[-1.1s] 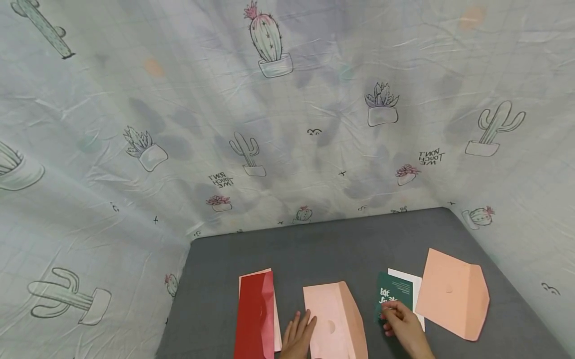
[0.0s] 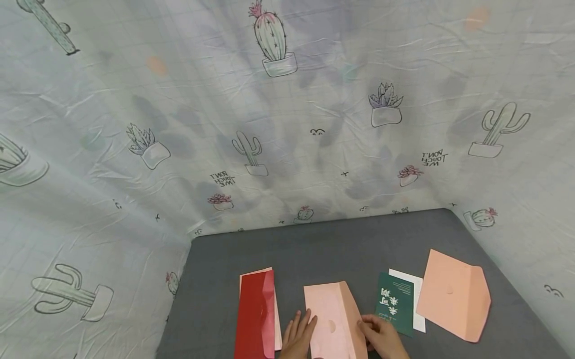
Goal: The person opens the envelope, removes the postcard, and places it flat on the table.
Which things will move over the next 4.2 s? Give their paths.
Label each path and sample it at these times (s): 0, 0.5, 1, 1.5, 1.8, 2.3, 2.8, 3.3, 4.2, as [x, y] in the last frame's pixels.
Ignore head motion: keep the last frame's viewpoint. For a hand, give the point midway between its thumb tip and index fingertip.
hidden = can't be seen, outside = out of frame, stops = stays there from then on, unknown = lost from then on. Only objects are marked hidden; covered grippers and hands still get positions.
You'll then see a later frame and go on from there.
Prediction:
pink envelope: [335, 323] [336, 322] [335, 322] [335, 323] [336, 323] [336, 323] [339, 322] [345, 319] [366, 309]
right hand: [356, 324] [355, 327] [355, 329] [354, 328] [355, 328] [357, 327] [359, 324] [366, 320] [389, 308]

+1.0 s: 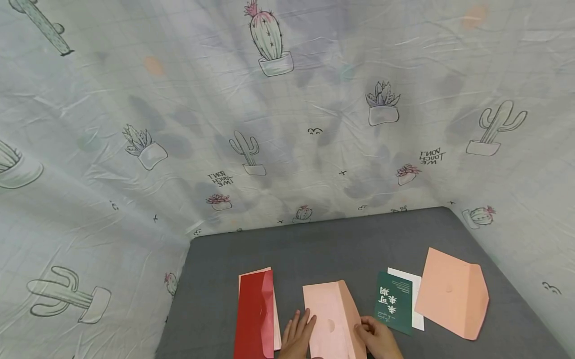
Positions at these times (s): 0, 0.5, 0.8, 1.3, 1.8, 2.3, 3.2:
pink envelope: [334, 321] [334, 322] [335, 322] [335, 322] [338, 321] [344, 318] [364, 308]
left hand: [319, 336] [319, 336] [319, 336] [318, 337] [315, 330] [312, 327] [314, 332]
right hand: [354, 328] [353, 327] [354, 327] [356, 326] [358, 323] [365, 319] [388, 306]

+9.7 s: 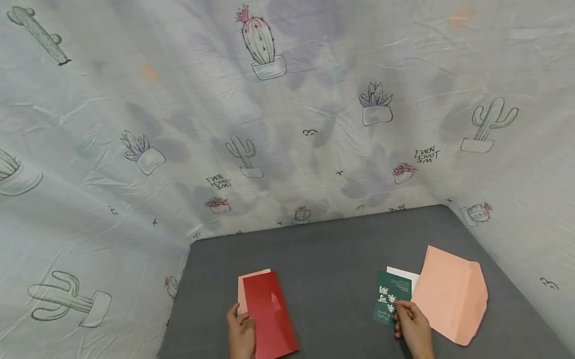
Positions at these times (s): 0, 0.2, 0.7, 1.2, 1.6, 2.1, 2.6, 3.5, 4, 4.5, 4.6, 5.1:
red envelope: [269, 314] [279, 313] [302, 316] [313, 320] [316, 322] stops
left hand: [239, 314] [249, 312] [280, 315] [297, 323] [300, 325] [301, 325] [302, 326] [317, 336] stops
right hand: [398, 309] [397, 309] [397, 310] [396, 309] [396, 309] [396, 310] [396, 309] [395, 308] [395, 308] [393, 308] [391, 309] [357, 317]

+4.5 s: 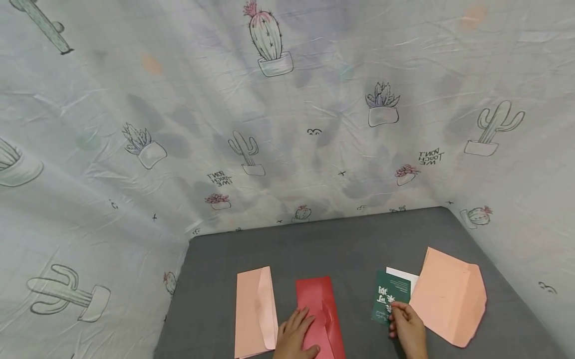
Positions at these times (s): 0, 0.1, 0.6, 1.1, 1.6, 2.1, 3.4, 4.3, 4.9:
right hand: [392, 310] [390, 310] [356, 318] [328, 325] [325, 326] [326, 326] [335, 318] [341, 318] [329, 321]

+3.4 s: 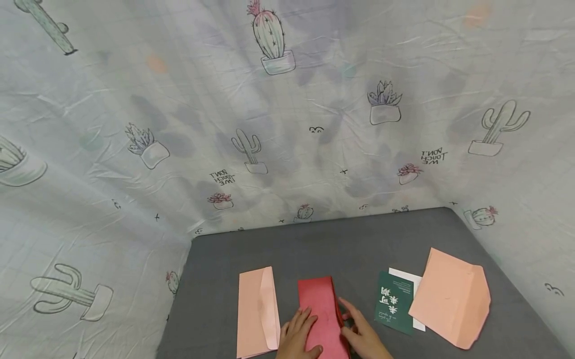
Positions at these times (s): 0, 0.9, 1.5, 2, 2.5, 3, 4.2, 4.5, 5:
blue postcard: hidden hidden hidden hidden hidden hidden [335, 304] [336, 308] [341, 322]

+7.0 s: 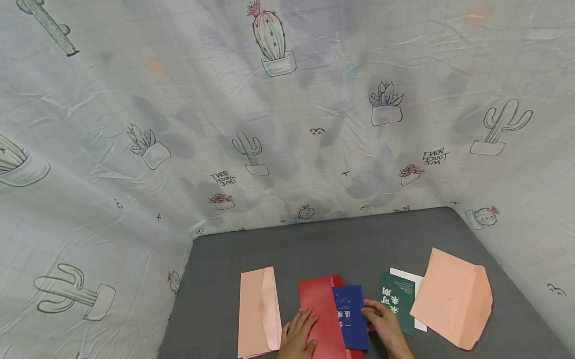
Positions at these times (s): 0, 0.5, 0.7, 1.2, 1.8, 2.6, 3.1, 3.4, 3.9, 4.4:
blue postcard: [350, 317] [355, 316] [356, 314] [359, 313] [361, 311] [354, 309] [358, 309] [362, 308] [373, 306] [382, 306]
right hand: [361, 309] [367, 307] [369, 306] [371, 305] [373, 303] [366, 302] [370, 301] [374, 301] [387, 301] [396, 303]

